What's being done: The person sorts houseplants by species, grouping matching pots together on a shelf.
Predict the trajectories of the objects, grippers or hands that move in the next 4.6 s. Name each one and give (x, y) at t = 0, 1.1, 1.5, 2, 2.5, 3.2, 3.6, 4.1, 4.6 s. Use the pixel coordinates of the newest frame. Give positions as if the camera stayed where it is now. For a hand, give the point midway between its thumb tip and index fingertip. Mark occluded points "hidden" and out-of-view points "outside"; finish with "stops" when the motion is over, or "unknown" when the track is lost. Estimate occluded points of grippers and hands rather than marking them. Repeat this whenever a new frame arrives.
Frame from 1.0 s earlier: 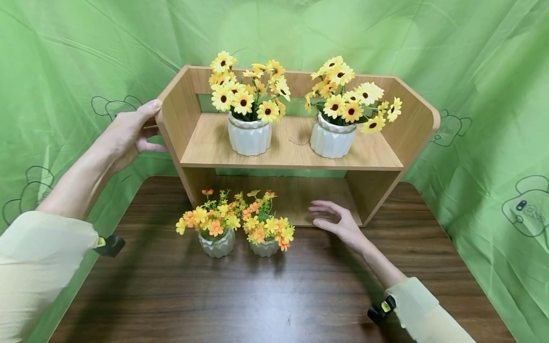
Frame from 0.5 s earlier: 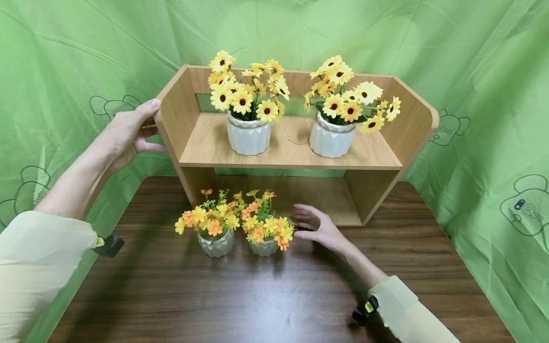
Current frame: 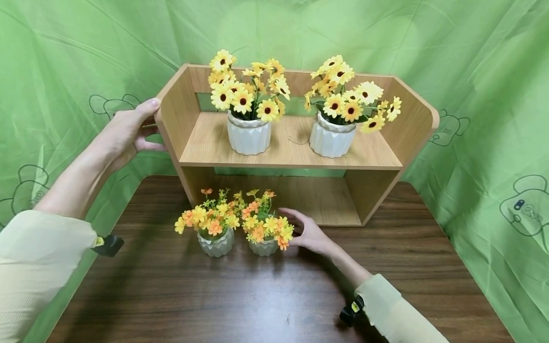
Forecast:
small white pot of orange and yellow flowers: (266, 232) (265, 231) (267, 233) (276, 230) (285, 215) (301, 203) (308, 198) (315, 193) (317, 192)
right hand: (280, 227) (264, 233) (266, 234) (274, 233) (284, 221) (300, 209) (308, 202) (318, 189) (321, 187)

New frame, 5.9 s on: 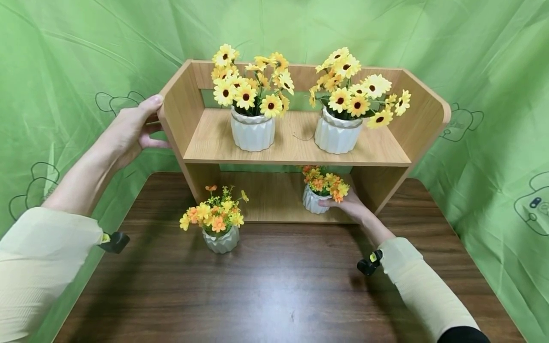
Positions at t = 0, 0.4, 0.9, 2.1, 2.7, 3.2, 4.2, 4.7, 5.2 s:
right hand: (322, 191) (323, 191) (323, 192) (338, 207) (334, 217) (319, 221) (288, 220) (274, 218) (258, 221)

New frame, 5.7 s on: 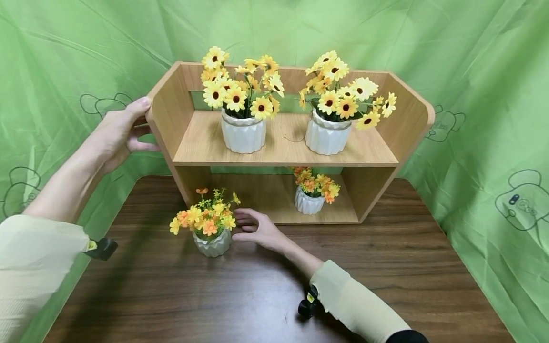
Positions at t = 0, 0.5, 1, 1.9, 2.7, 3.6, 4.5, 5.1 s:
small white pot of orange and yellow flowers: (209, 228) (209, 228) (209, 228) (209, 228) (216, 227) (232, 207) (240, 192) (240, 190)
right hand: (232, 225) (221, 226) (210, 234) (210, 235) (217, 234) (233, 212) (242, 194) (242, 192)

